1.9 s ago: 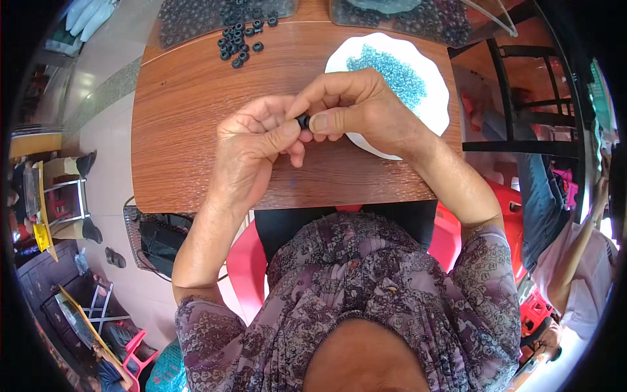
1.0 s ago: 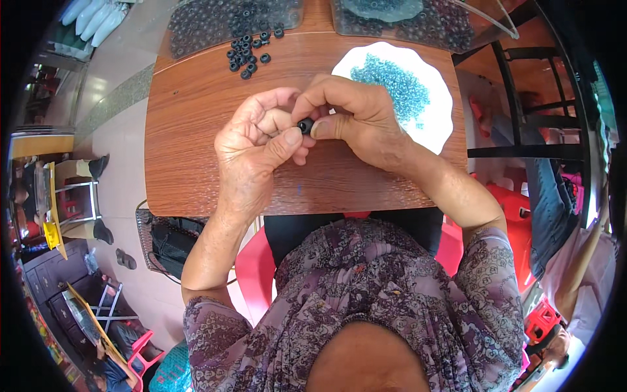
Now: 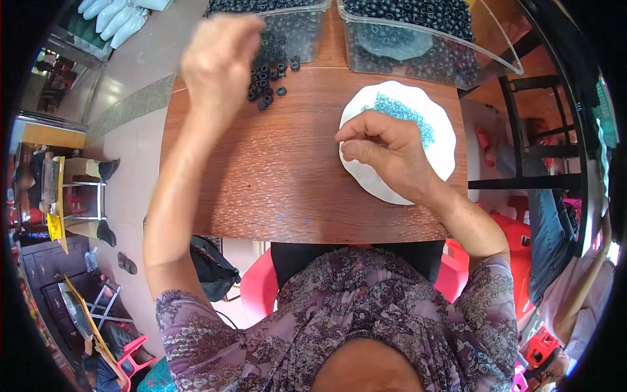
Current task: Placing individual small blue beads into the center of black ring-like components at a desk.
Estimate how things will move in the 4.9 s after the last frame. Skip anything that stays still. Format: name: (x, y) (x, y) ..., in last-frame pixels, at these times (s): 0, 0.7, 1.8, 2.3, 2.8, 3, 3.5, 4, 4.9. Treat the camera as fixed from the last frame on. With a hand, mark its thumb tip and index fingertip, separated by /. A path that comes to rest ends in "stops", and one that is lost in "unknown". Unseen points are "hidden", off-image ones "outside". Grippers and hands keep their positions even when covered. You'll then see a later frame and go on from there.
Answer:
black ring component: (281, 91) (311, 108) (330, 157) (315, 149) (315, 164) (314, 168) (316, 174) (327, 181) (333, 185)
small black cap: hidden hidden hidden (347, 160) (329, 176) (322, 182) (307, 195) hidden hidden
small blue bead: hidden hidden hidden hidden hidden hidden hidden (389, 170) (333, 164)
left hand: (254, 36)/(258, 25) (309, 107)/(308, 81) (330, 158)/(331, 144) (313, 150)/(320, 149) (303, 160)/(318, 161) (300, 164)/(316, 167) (302, 168)/(318, 173) (318, 178)/(329, 175) (321, 184)/(335, 182)
right hand: (347, 149)/(341, 140) (346, 139)/(341, 131) (342, 165)/(346, 157) (354, 167)/(356, 159) (325, 210)/(313, 200) (378, 202)/(370, 193) (417, 170)/(414, 163) (398, 180)/(393, 169) (340, 190)/(342, 180)

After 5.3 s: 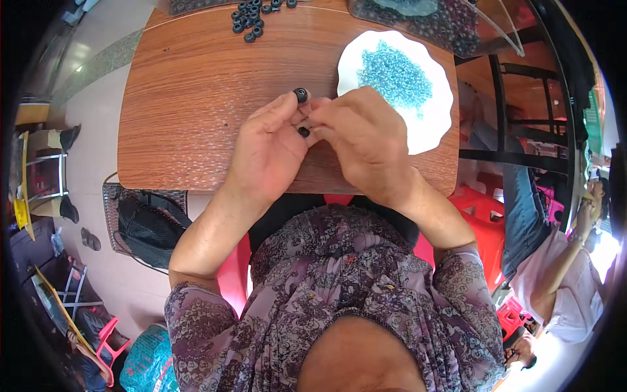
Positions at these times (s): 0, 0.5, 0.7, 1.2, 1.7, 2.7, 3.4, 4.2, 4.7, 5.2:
black ring component: (301, 95) (300, 98) (302, 97) (302, 100) (322, 110) (315, 108) (316, 108) (309, 115) (306, 122) (313, 134)
small black cap: (304, 131) hidden hidden hidden (344, 107) (333, 107) (332, 107) (319, 116) (317, 120) (324, 135)
small blue bead: (303, 94) (302, 97) (304, 96) (303, 99) (325, 110) (318, 109) (318, 108) hidden hidden hidden
left hand: (281, 95)/(305, 96) (284, 100)/(307, 99) (284, 98)/(308, 94) (289, 98)/(307, 96) (311, 110)/(326, 105) (306, 108)/(319, 103) (303, 107)/(316, 100) (299, 116)/(307, 104) (293, 120)/(304, 118) (301, 128)/(305, 129)
right hand: (330, 124)/(323, 116) (310, 143)/(303, 130) (313, 141)/(306, 130) (324, 145)/(316, 129) (342, 120)/(339, 99) (332, 118)/(333, 103) (331, 118)/(331, 103) (326, 122)/(327, 109) (323, 123)/(311, 105) (329, 151)/(304, 124)

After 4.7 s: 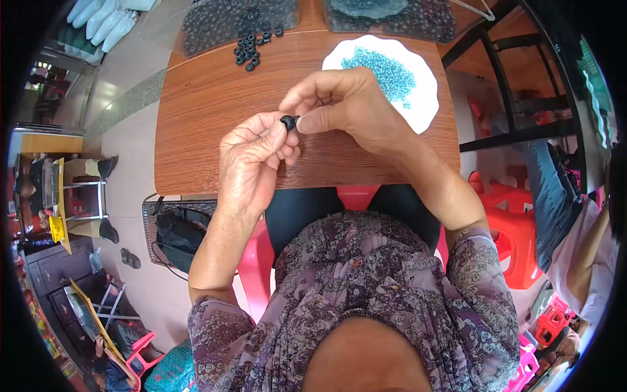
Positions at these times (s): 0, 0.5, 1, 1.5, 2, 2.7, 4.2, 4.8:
black ring component: (288, 122) (294, 130) (300, 137) (304, 121) hidden hidden hidden hidden
black ring component: (250, 67) (250, 67) (250, 67) (250, 67) (249, 66) (248, 66) (304, 107) (304, 114)
left hand: (277, 121)/(289, 120) (283, 126)/(291, 129) (291, 132)/(297, 134) (288, 116)/(306, 117) (237, 44)/(234, 37) (247, 73)/(240, 59) (299, 105)/(309, 104) (298, 113)/(308, 114)
right hand: (301, 121)/(289, 108) (309, 141)/(284, 123) (309, 146)/(293, 133) (313, 128)/(300, 115) (324, 117)/(313, 100) (314, 113)/(305, 107) (326, 123)/(319, 109) (398, 114)/(398, 108)

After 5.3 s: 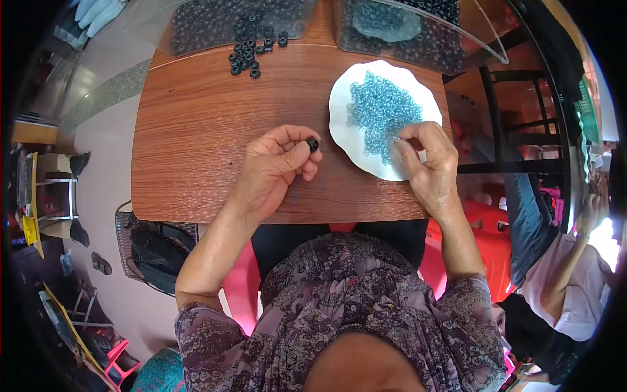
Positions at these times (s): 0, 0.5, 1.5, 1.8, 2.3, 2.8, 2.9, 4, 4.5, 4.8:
black ring component: (312, 144) (326, 143) (326, 110) (325, 109) (328, 114) stops
small blue bead: (396, 139) (332, 145) (327, 111) (327, 109) (330, 116) stops
left hand: (304, 142)/(314, 138) (318, 142)/(330, 136) (321, 104)/(330, 108) (318, 102)/(328, 105) (320, 112)/(333, 111) stops
right hand: (404, 142)/(407, 137) (341, 148)/(342, 142) (444, 28)/(442, 25) (417, 9)/(413, 9) (400, 38)/(389, 44) (390, 35)/(375, 42) (394, 36)/(380, 43) (395, 39)/(378, 43) (399, 45)/(379, 47) (399, 46)/(389, 53)

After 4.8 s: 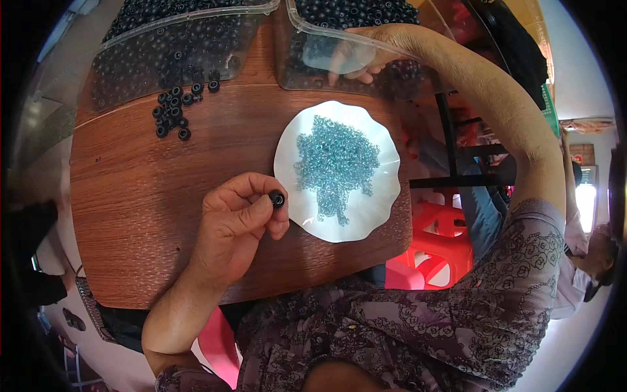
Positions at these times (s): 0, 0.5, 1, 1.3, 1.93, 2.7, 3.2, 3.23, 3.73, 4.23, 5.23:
right hand: (349, 75)/(336, 83) (364, 78)/(362, 80) (375, 82)/(370, 80) (366, 79)/(356, 76) (344, 67)/(317, 75) (338, 67)/(313, 77) (313, 68)/(301, 72) (313, 69)/(302, 74) (323, 70)/(295, 70) (318, 70)/(294, 78) (307, 82)/(303, 79)

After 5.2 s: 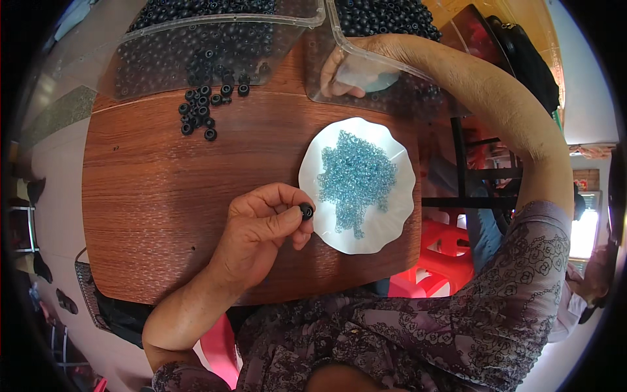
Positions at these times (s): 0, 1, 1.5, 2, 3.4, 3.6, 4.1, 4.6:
black ring component: (306, 211) (298, 201) (289, 190) (329, 228) (329, 235) (326, 233) (325, 235) (325, 243)
small black cap: hidden hidden (420, 58) (344, 233) (340, 238) (336, 236) (334, 239) hidden
left hand: (294, 208)/(308, 203) (289, 201)/(302, 196) (281, 191)/(294, 186) (319, 231)/(328, 215) (333, 239)/(334, 225) (326, 238)/(330, 226) (321, 236)/(327, 225) (322, 245)/(325, 233)
right hand: (334, 97)/(329, 93) (367, 77)/(368, 81) (430, 65)/(421, 58) (350, 239)/(351, 226) (345, 240)/(342, 227) (342, 239)/(337, 228) (339, 244)/(320, 210) (328, 243)/(318, 241)

